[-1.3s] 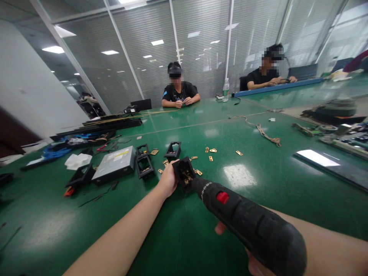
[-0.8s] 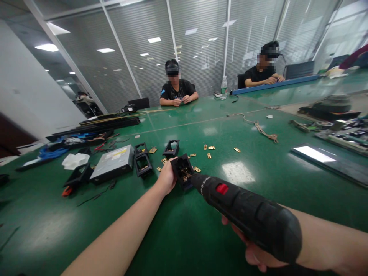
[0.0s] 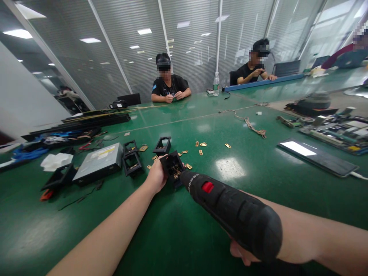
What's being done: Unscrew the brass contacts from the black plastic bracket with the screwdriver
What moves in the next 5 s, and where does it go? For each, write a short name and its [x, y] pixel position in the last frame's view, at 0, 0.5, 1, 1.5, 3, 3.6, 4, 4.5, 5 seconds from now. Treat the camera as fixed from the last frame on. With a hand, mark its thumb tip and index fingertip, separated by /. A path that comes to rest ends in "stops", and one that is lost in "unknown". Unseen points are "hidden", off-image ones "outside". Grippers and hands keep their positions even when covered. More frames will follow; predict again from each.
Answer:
right hand: outside/[239, 250] outside/[228, 243] outside/[237, 249] outside/[225, 241] outside/[226, 246] outside/[218, 242] outside/[220, 241] outside/[227, 247] unknown

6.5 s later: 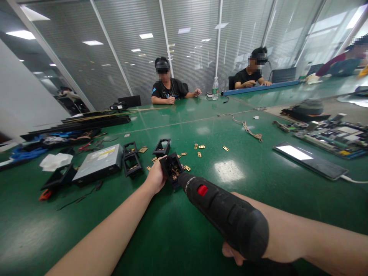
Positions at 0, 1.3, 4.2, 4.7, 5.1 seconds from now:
right hand: outside/[220, 238] [230, 271]/[197, 199] unknown

